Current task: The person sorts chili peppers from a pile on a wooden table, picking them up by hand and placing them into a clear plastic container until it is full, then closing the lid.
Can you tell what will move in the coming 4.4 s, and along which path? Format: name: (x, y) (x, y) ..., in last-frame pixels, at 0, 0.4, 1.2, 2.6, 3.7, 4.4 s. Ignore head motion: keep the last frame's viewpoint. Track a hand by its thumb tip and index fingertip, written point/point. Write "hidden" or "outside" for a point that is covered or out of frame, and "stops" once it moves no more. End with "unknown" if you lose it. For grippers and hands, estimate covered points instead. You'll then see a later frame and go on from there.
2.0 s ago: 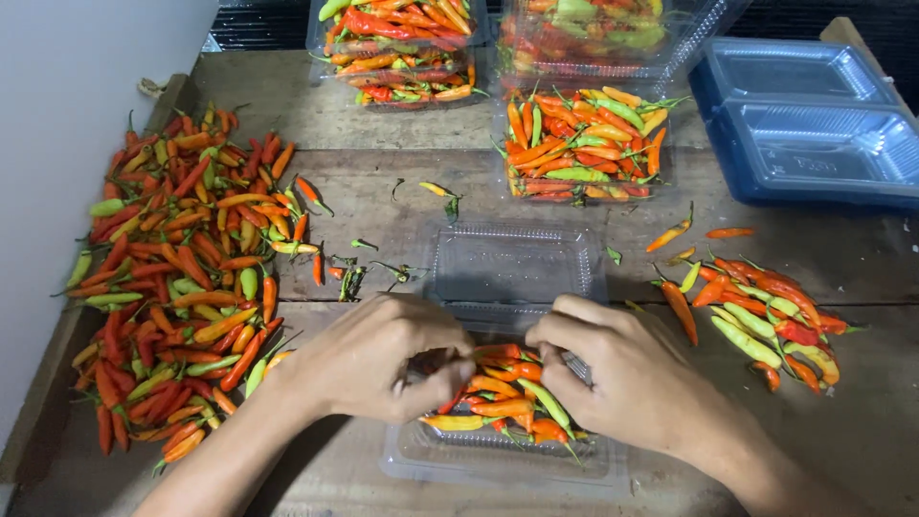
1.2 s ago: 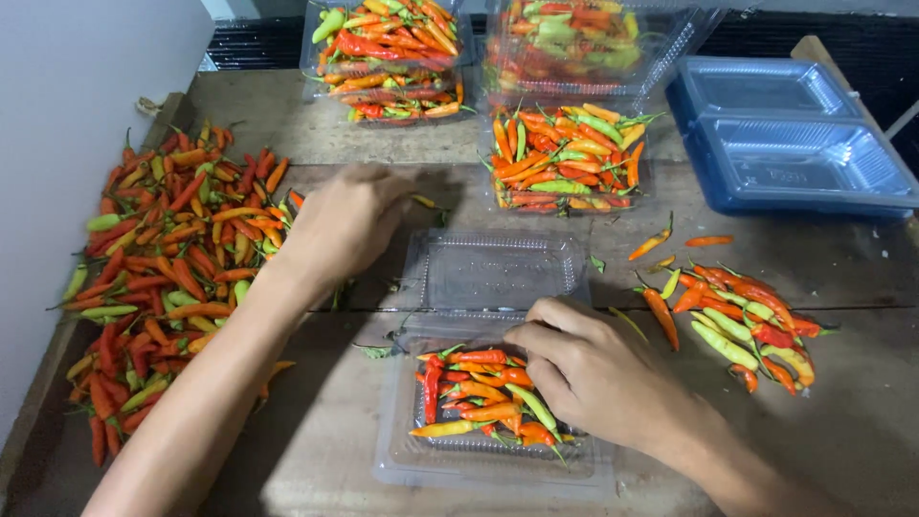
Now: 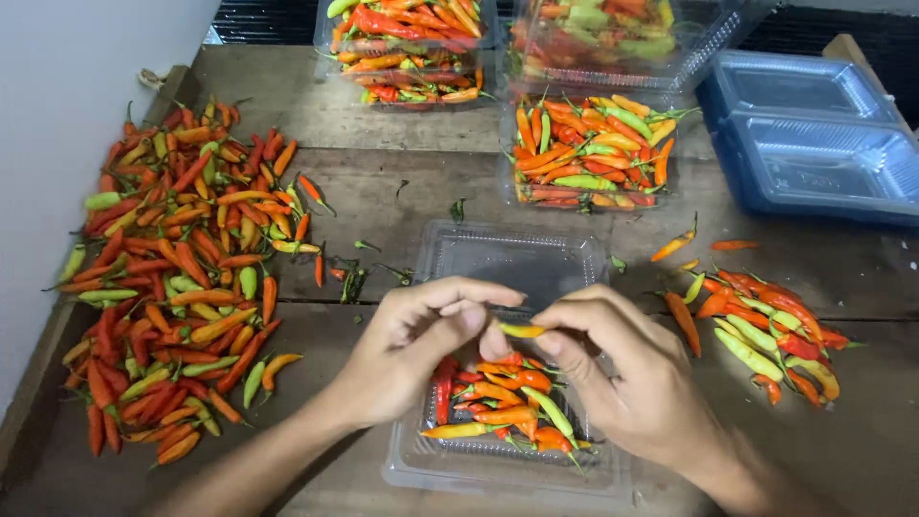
few orange chilies: hidden hidden hidden (276, 168) (460, 315) (505, 342)
left hand: (480, 309)/(520, 303) (516, 350)/(522, 335) (351, 224)/(353, 180) (282, 187)/(278, 162) (457, 286)/(471, 266) (494, 322)/(508, 305)
right hand: (550, 342)/(542, 322) (535, 358)/(531, 333) (524, 364)/(519, 361) (526, 366)/(516, 354) (581, 333)/(635, 382) (547, 337)/(534, 331)

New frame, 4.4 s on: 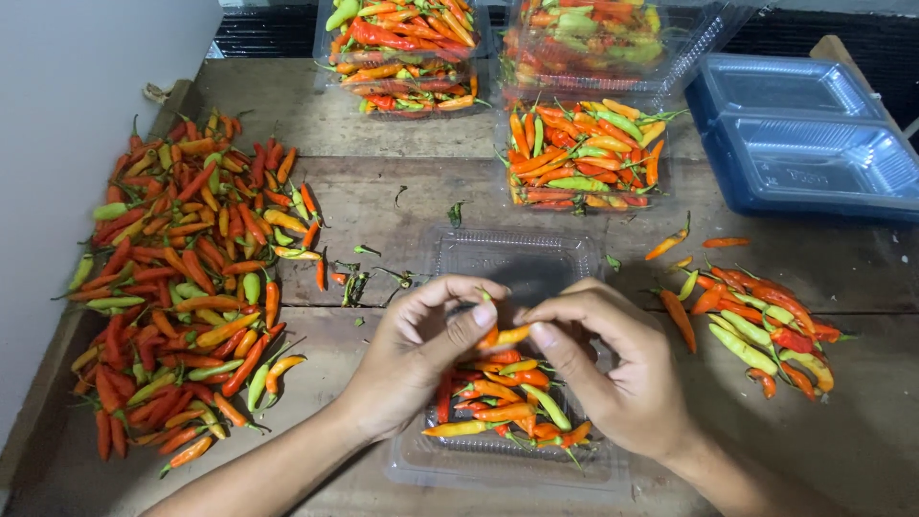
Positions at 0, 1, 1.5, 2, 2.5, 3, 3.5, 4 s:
few orange chilies: (498, 336) (480, 288) (509, 391) (499, 386) hidden hidden hidden hidden
handful of orange and green chilies: hidden hidden hidden hidden hidden hidden (293, 227) (343, 236)
left hand: (488, 318)/(502, 302) (464, 285)/(481, 316) (523, 375)/(508, 383) (363, 253)/(382, 221) (303, 275)/(313, 214) (283, 280)/(312, 241) (273, 243)/(278, 234) (334, 241)/(327, 230)
right hand: (539, 330)/(527, 325) (590, 297)/(582, 256) (556, 319)/(538, 304) (573, 316)/(552, 345) (569, 316)/(553, 353) (574, 313)/(558, 355) (575, 315)/(579, 374) (547, 333)/(527, 337)

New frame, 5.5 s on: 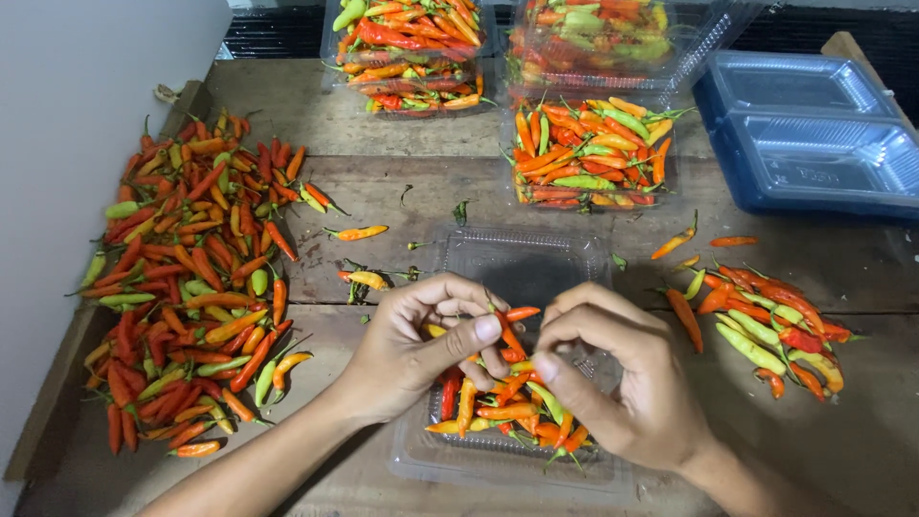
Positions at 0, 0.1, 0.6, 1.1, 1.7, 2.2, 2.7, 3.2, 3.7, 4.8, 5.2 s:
handful of orange and green chilies: (495, 330) (502, 334) (456, 283) (493, 352) (481, 284) (487, 286) (493, 363) (514, 376) (514, 376) hidden hidden
slim yellow-orange chili: (359, 233) (359, 233) (359, 233) (359, 233) (359, 233) (359, 233) (359, 233) (359, 233) (359, 233) (441, 235) (522, 322)
curved yellow chili: (368, 279) (368, 279) (368, 279) (368, 279) (368, 279) (368, 279) (368, 279) (368, 279) (375, 282) (417, 239) (504, 305)
left hand: (496, 328)/(504, 317) (502, 340)/(506, 323) (452, 270)/(458, 272) (496, 323)/(508, 290) (464, 300)/(455, 262) (463, 292)/(481, 282) (506, 375)/(480, 381) (368, 273)/(391, 226) (370, 288)/(369, 279) (419, 256)/(424, 236) (491, 330)/(507, 311)
right hand: (541, 356)/(545, 360) (524, 363)/(528, 355) (551, 367)/(591, 394) (531, 349)/(522, 331) (615, 298)/(598, 255) (602, 302)/(599, 280) (539, 347)/(532, 346) (543, 331)/(543, 339) (541, 331)/(543, 340) (538, 336)/(527, 325) (529, 349)/(523, 327)

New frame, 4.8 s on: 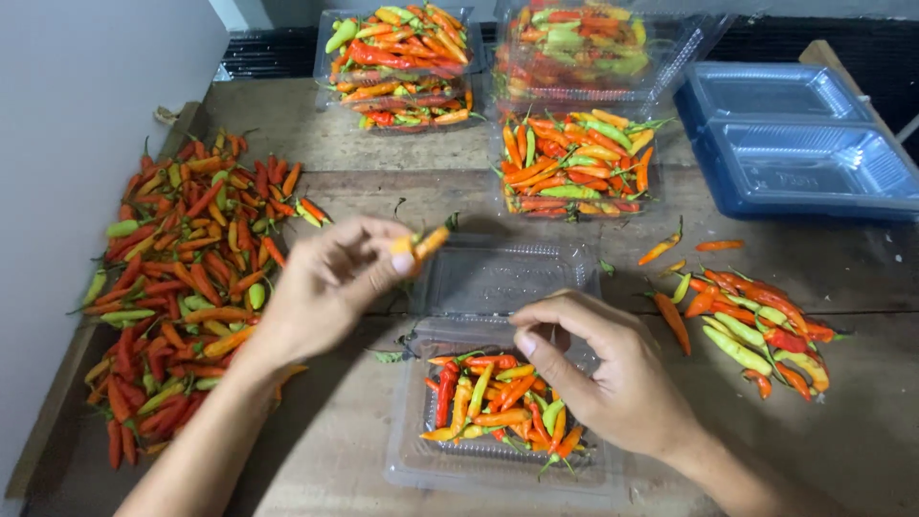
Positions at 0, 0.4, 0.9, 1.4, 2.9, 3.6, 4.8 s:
slim yellow-orange chili: (429, 244) (507, 326) (539, 339) (703, 322) stops
curved yellow chili: (404, 248) (487, 310) (483, 303) (486, 310) (497, 336) (497, 338) (518, 320)
handful of orange and red chilies: hidden hidden hidden hidden hidden (277, 332) (373, 293)
left hand: (410, 266)/(415, 246) (480, 335)/(497, 317) (479, 316)/(494, 317) (479, 326)/(495, 321) (255, 459)/(265, 398) (265, 352)/(287, 322) (362, 246)/(384, 270)
right hand: (524, 339)/(515, 329) (517, 352)/(512, 331) (568, 310)/(560, 314) (709, 292)/(741, 322) (524, 347)/(517, 330) (521, 347)/(519, 331) (537, 341)/(526, 292)

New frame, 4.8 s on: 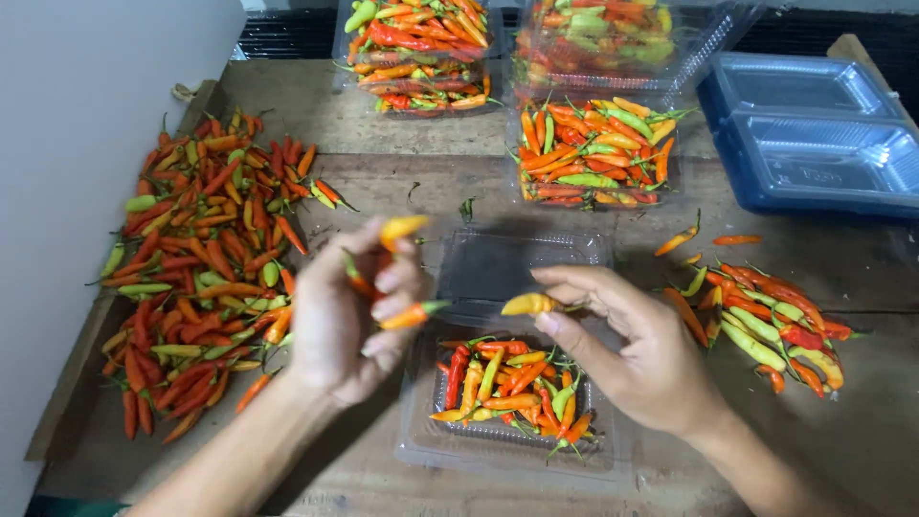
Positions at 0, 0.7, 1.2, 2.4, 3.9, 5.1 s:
curved yellow chili: (528, 304) (534, 347) (539, 377) hidden hidden hidden
handful of orange and red chilies: (385, 273) (462, 303) (464, 290) (468, 323) (455, 323) (463, 314)
left hand: (375, 225)/(396, 250) (451, 272)/(479, 302) (474, 299)/(478, 288) (477, 302)/(498, 295) (514, 344)/(467, 341) (477, 304)/(456, 299)
right hand: (547, 326)/(537, 277) (516, 365)/(513, 356) (565, 341)/(602, 356) (569, 314)/(560, 297) (543, 374)/(592, 392) (562, 340)/(558, 318)

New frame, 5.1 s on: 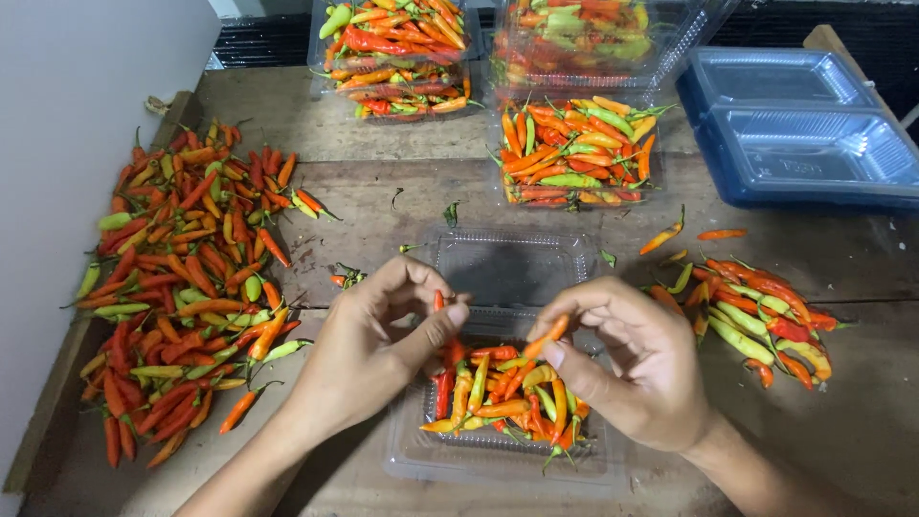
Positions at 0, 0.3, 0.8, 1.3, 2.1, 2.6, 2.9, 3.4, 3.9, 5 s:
handful of orange and red chilies: (447, 327) (434, 359) (454, 364) (425, 391) (425, 391) (425, 391) (425, 391) (425, 391) (425, 391) hidden
handful of pale green and orange chilies: hidden hidden hidden hidden (265, 334) (268, 311) (213, 266) (239, 256) (454, 265) (461, 308)
long red-orange chili: hidden hidden hidden hidden hidden hidden hidden (276, 352) (495, 365) (529, 439)
left hand: (462, 315)/(441, 311) (457, 337)/(440, 340) (479, 370)/(494, 340) (448, 345)/(424, 347) (271, 364)/(283, 319) (262, 329)/(253, 323) (214, 271)/(202, 253) (248, 240)/(238, 229) (457, 242)/(451, 261) (465, 294)/(457, 298)
right hand: (549, 349)/(544, 327) (524, 352)/(516, 346) (516, 368)/(539, 395) (509, 367)/(554, 379) (516, 375)/(506, 349) (518, 368)/(512, 366) (516, 367)/(513, 369) (510, 373)/(500, 367) (499, 393)/(489, 358) (541, 354)/(530, 351)

